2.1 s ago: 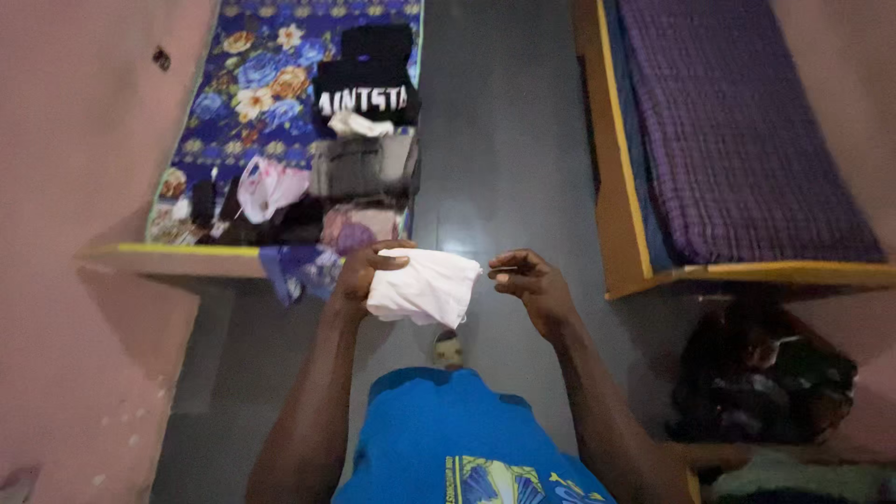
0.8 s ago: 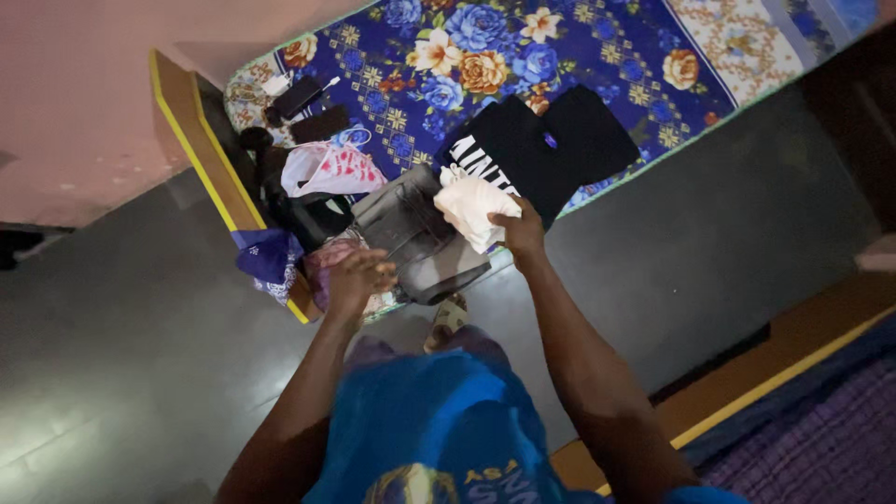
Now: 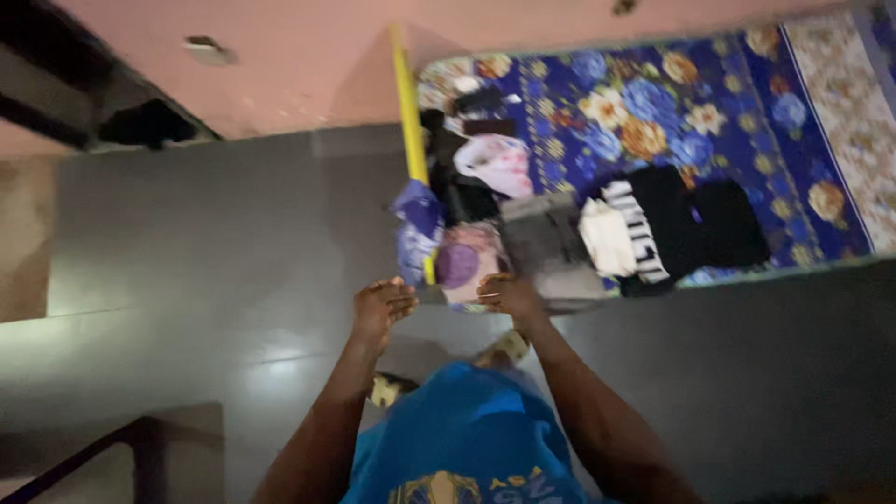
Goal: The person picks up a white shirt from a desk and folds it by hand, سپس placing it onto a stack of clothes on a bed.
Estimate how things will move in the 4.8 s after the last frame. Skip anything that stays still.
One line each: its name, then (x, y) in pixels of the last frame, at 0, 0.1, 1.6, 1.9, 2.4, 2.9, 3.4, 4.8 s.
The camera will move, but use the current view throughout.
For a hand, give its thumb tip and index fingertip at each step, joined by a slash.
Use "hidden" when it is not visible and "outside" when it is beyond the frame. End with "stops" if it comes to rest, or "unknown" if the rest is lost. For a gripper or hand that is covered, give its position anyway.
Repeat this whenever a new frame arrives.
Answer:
left hand: (395, 283)/(400, 281) (351, 287)/(356, 287) outside outside outside outside outside outside
right hand: (496, 282)/(483, 286) (449, 274)/(441, 274) outside outside outside outside outside outside

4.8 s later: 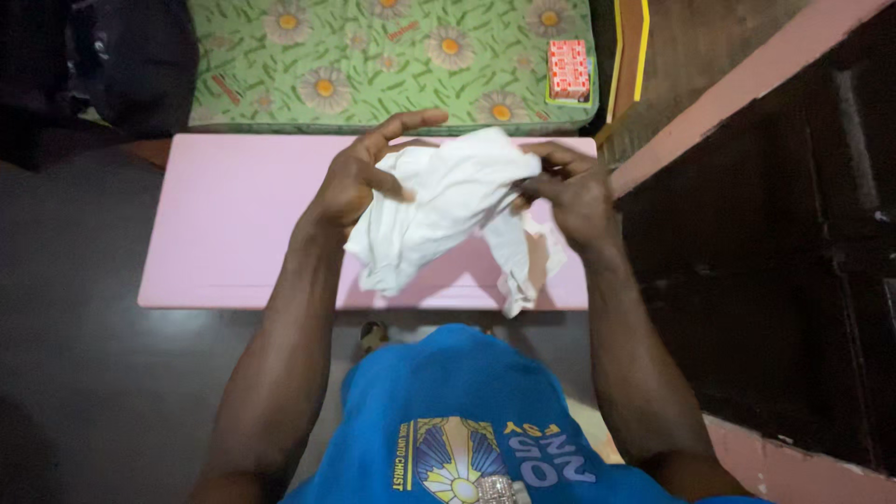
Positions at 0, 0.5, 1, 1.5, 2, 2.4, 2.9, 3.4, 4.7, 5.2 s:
white sleeveless shirt: (441, 203) (421, 181) (405, 178) (345, 115) (370, 214) (364, 212) (385, 220) (395, 222) (437, 239) (428, 246)
left hand: (403, 200)/(443, 127) (217, 128)/(221, 113) (57, 99)/(37, 81) outside (321, 171)/(338, 142) (349, 169)/(371, 147) (338, 179)/(358, 163) (315, 169)/(347, 174) (385, 222)/(400, 216) (396, 225)/(413, 210)
right hand: (518, 182)/(513, 159) (568, 148)/(575, 133) (618, 136)/(628, 111) (520, 178)/(498, 116) (370, 320)/(361, 314) (374, 291)/(377, 286) (405, 261)/(408, 258) (483, 248)/(477, 243) (468, 245)/(464, 228) (459, 232)/(452, 223)

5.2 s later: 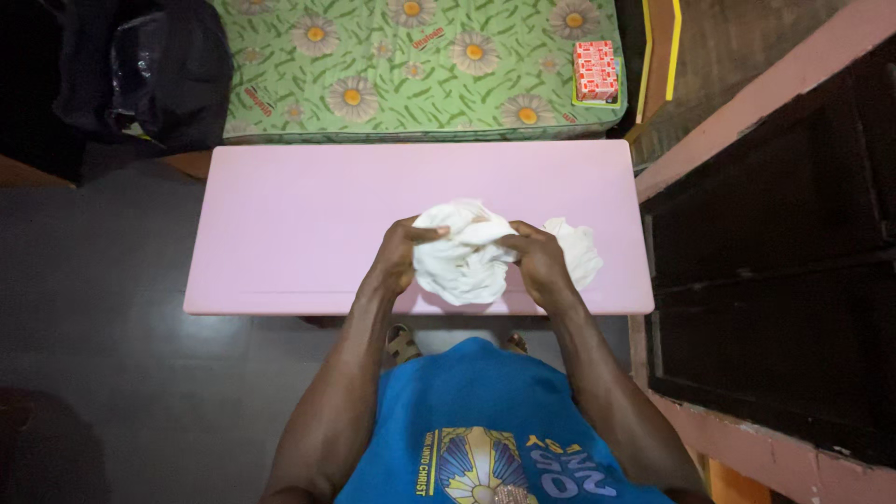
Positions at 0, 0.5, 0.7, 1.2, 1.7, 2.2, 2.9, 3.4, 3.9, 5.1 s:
white sleeveless shirt: (463, 252) (464, 252) (468, 260) (455, 254) (447, 255) (475, 219) (517, 249) (503, 248) (514, 281) (440, 226)
left hand: (438, 234)/(453, 218) (412, 222)/(436, 212) (446, 246)/(450, 229) (417, 207)/(442, 204) (439, 238)/(440, 214) (425, 245)/(432, 243) (546, 341)/(545, 315) (509, 293)/(481, 238) (536, 324)/(561, 294) (388, 197)/(400, 197)
right hand: (501, 239)/(491, 230) (534, 237)/(508, 215) (516, 248)/(495, 216) (512, 238)/(514, 222) (472, 226)/(473, 231) (534, 139)/(521, 142) (469, 254)/(454, 235) (488, 204)/(474, 195) (461, 231)/(450, 225) (498, 220)/(479, 210)

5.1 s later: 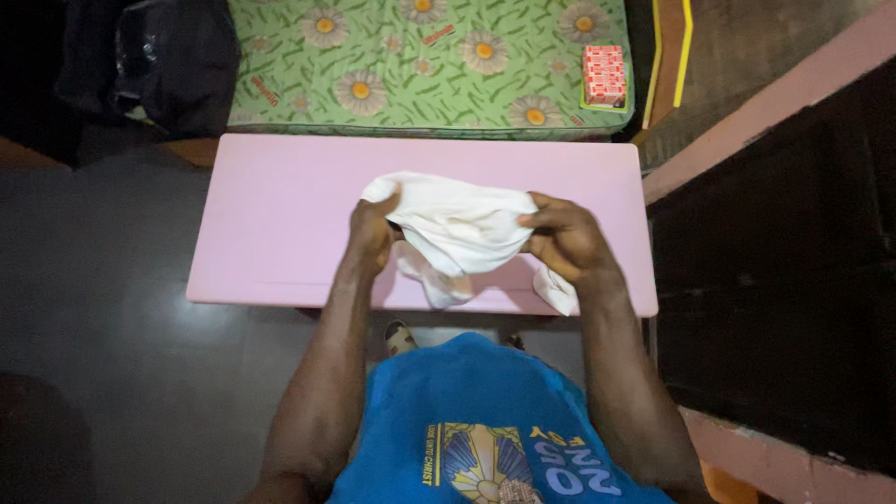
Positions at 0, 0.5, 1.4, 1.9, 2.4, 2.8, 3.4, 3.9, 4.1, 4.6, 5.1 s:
white sleeveless shirt: (455, 224) (455, 222) (425, 240) (428, 212) (436, 208) (454, 233) (467, 245) (456, 238) (450, 233) (407, 232) (467, 201)
left hand: (402, 194)/(413, 194) (430, 204)/(445, 202) (395, 200)/(419, 188) (385, 193)/(411, 183) (466, 264)/(459, 235) (450, 244)/(457, 214) (448, 255)/(426, 249) (439, 206)/(454, 210) (441, 231)/(464, 210) (336, 184)/(345, 189) (444, 214)/(449, 223)
right hand: (516, 219)/(495, 209) (500, 191)/(481, 194) (506, 183)/(494, 179) (453, 223)/(441, 218) (434, 182)/(454, 180) (503, 174)/(513, 144) (517, 210)/(515, 214) (524, 219)/(522, 215) (497, 231)/(492, 236) (495, 196)/(473, 186) (450, 249)/(442, 241)

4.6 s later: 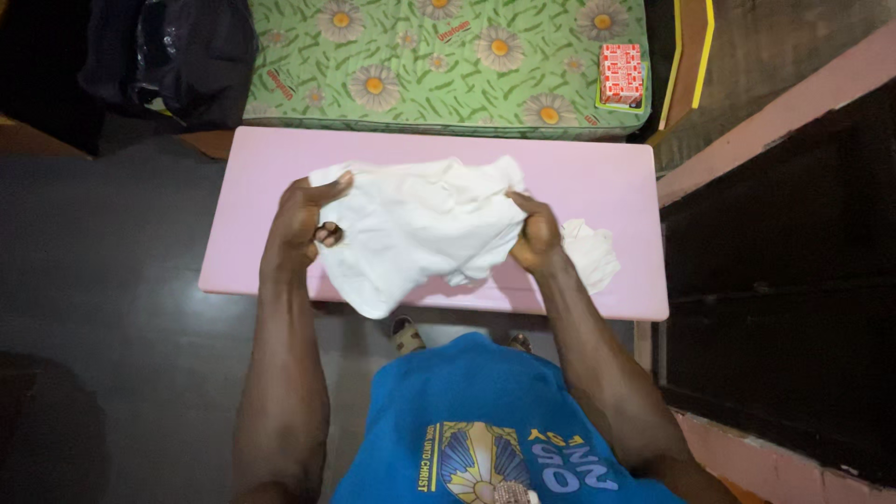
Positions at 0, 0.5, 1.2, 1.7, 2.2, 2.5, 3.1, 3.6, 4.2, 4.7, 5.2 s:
white sleeveless shirt: (417, 228) (478, 199) (464, 225) (447, 210) (478, 245) (488, 256) (483, 249) (486, 240) (461, 232) (464, 223) (507, 241)
left hand: (349, 179)/(357, 184) (455, 211)/(460, 221) (437, 185)/(443, 206) (395, 183)/(438, 166) (387, 193)/(411, 184) (477, 216)/(479, 211) (481, 216)/(483, 221) (421, 254)/(417, 250) (403, 182)/(402, 166) (290, 160)/(300, 163) (403, 203)/(407, 195)
right hand: (507, 195)/(485, 184) (460, 247)/(452, 239) (500, 228)/(505, 221) (487, 252)/(505, 231) (560, 197)/(529, 193) (515, 209)/(497, 202) (521, 200)/(502, 196) (546, 173)/(527, 172) (517, 213)/(507, 183) (629, 181)/(629, 158) (583, 172)/(572, 168)

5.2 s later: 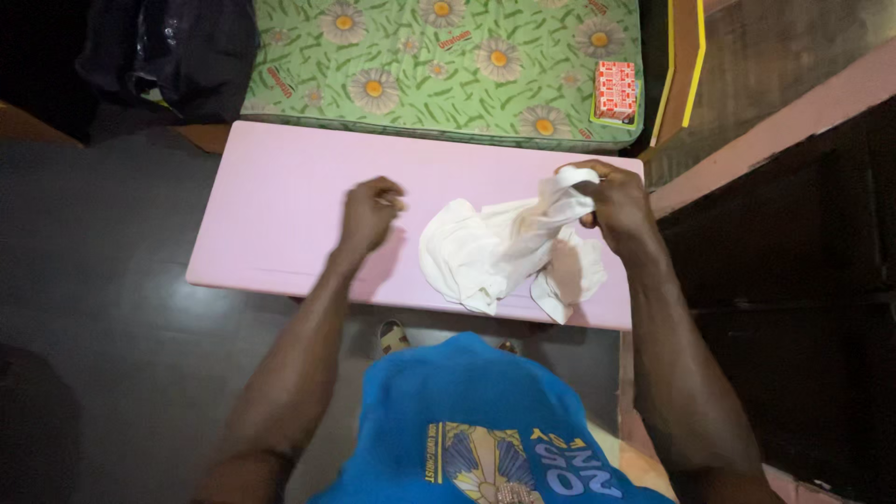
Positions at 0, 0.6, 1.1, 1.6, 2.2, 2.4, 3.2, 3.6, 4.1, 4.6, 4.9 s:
white sleeveless shirt: (497, 245) (480, 241) (463, 202) (406, 197) (434, 71) (433, 50) (425, 232) (428, 231) (434, 235) (435, 202) (434, 151)
left hand: (397, 203)/(402, 195) (474, 200)/(476, 195) (314, 173)/(322, 163) (224, 123)/(236, 121) outside outside (299, 272)/(312, 271) (322, 268)/(331, 266) (354, 227)/(334, 220) (331, 173)/(336, 180) (271, 102)/(296, 94)
right hand: (574, 180)/(563, 176) (537, 177)/(523, 166) (633, 115)/(629, 103) (586, 176)/(589, 173) outside outside (543, 290)/(545, 293) (518, 266)/(527, 278) (514, 229)/(526, 232) (544, 192)/(539, 196) (594, 130)/(577, 121)

